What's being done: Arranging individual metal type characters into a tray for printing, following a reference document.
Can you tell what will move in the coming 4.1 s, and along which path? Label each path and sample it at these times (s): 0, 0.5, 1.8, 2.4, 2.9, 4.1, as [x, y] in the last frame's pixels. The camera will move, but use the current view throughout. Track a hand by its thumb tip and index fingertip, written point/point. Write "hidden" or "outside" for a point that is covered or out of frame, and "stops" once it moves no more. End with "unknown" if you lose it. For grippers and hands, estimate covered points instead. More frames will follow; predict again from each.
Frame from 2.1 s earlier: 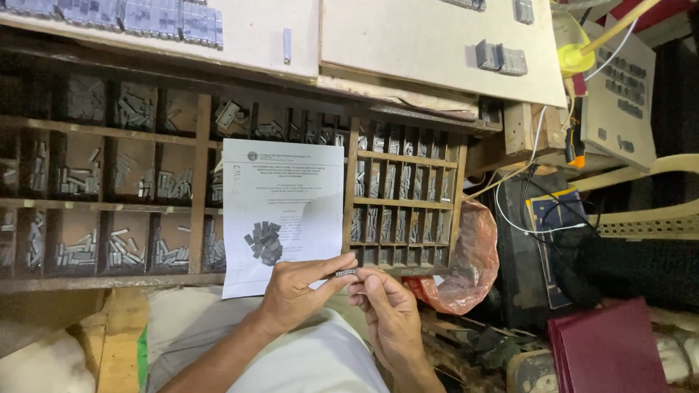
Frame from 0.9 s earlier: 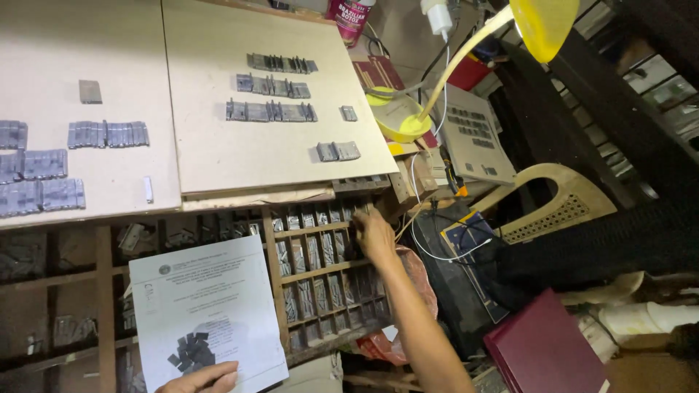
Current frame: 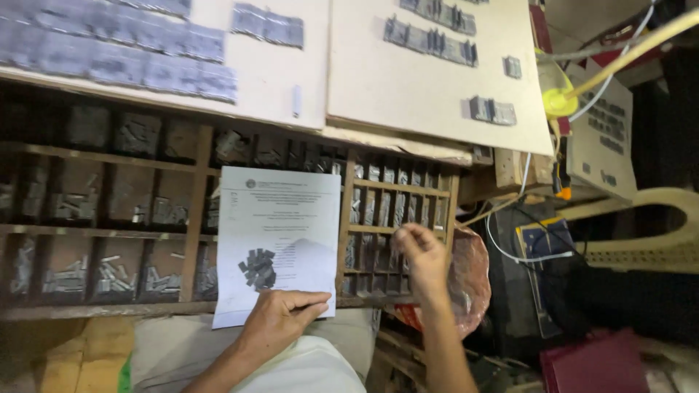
short line of metal type: [310, 306] [352, 294] [327, 316] [332, 320] [319, 315] [353, 320]
single metal type piece: [398, 234] [385, 291] hidden hidden hidden hidden
left hand: [324, 306]/[329, 294] [352, 305]/[360, 276] [336, 322]/[336, 291] [344, 330]/[341, 297] [342, 316]/[346, 299] [360, 329]/[364, 295]
right hand: [401, 233]/[401, 228] [390, 295]/[392, 281] [413, 261]/[417, 264] [436, 275]/[422, 262] [410, 292]/[405, 284] [365, 316]/[359, 315]

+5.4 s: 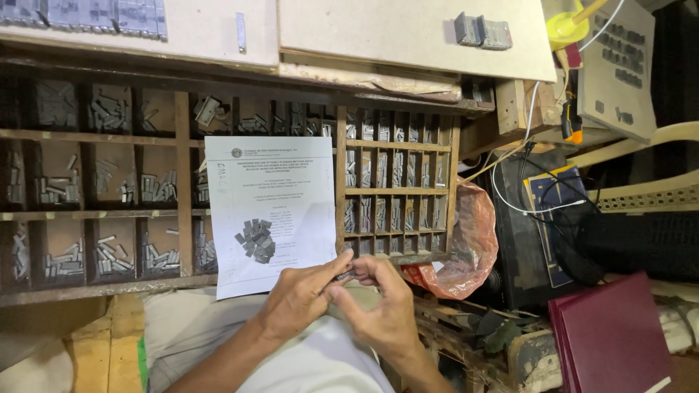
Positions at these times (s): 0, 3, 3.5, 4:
short line of metal type: [342, 274] outside outside outside
right hand: [335, 289]/[346, 267] outside outside [507, 110]/[487, 133]

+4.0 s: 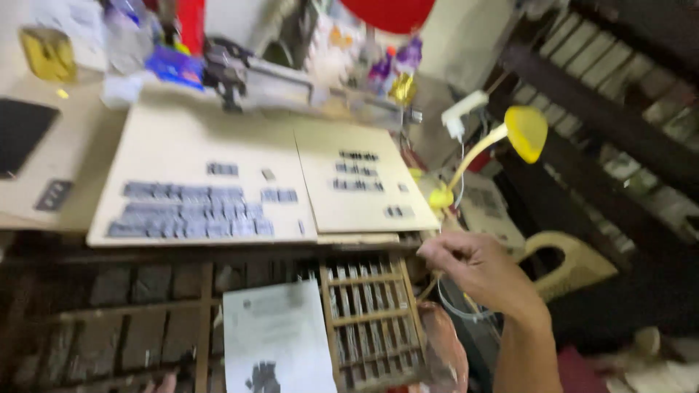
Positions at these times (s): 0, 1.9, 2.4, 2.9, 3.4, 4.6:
short line of metal type: [223, 169] [223, 169] [223, 169] [223, 169] [232, 181] [158, 182]
small gray metal spacer block: [268, 175] [268, 175] [268, 175] [247, 177] [253, 186] hidden
right hand: [420, 249]/[416, 260] [243, 170]/[245, 163] [271, 170]/[273, 170] [241, 170]/[244, 173] [252, 195]/[242, 161] [187, 186]/[164, 161]

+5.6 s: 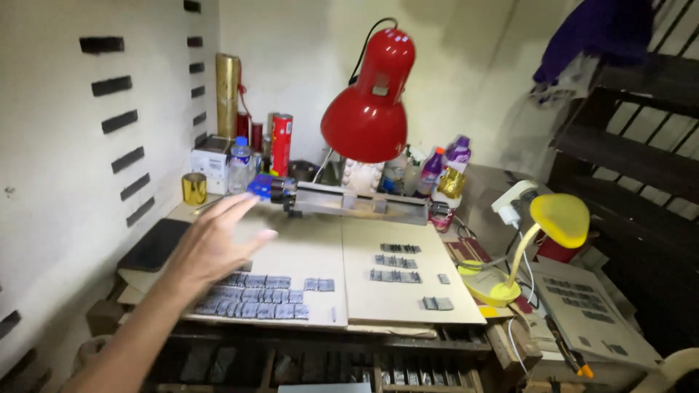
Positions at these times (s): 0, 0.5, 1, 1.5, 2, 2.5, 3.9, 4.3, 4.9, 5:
left hand: [259, 238]/[259, 203] [337, 229]/[292, 151] outside outside outside outside outside [166, 363]/[167, 338] [205, 286]/[235, 271] [203, 287]/[237, 272]

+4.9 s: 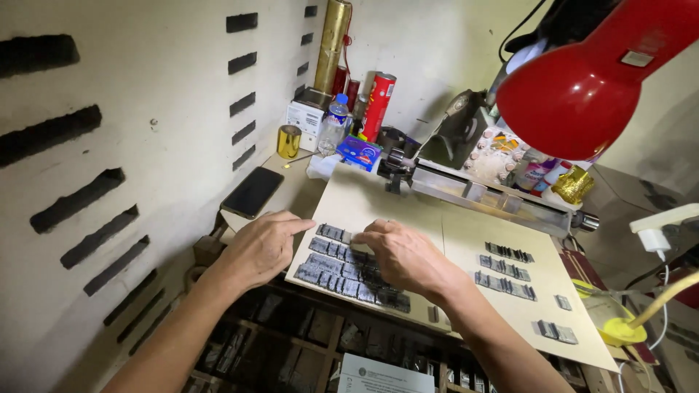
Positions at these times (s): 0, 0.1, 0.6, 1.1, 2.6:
left hand: [283, 235]/[312, 226] [282, 236]/[313, 227] [278, 239]/[310, 226] [236, 286]/[234, 261] outside
right hand: [373, 243]/[356, 249] [373, 243]/[355, 246] [382, 249]/[347, 232] unknown

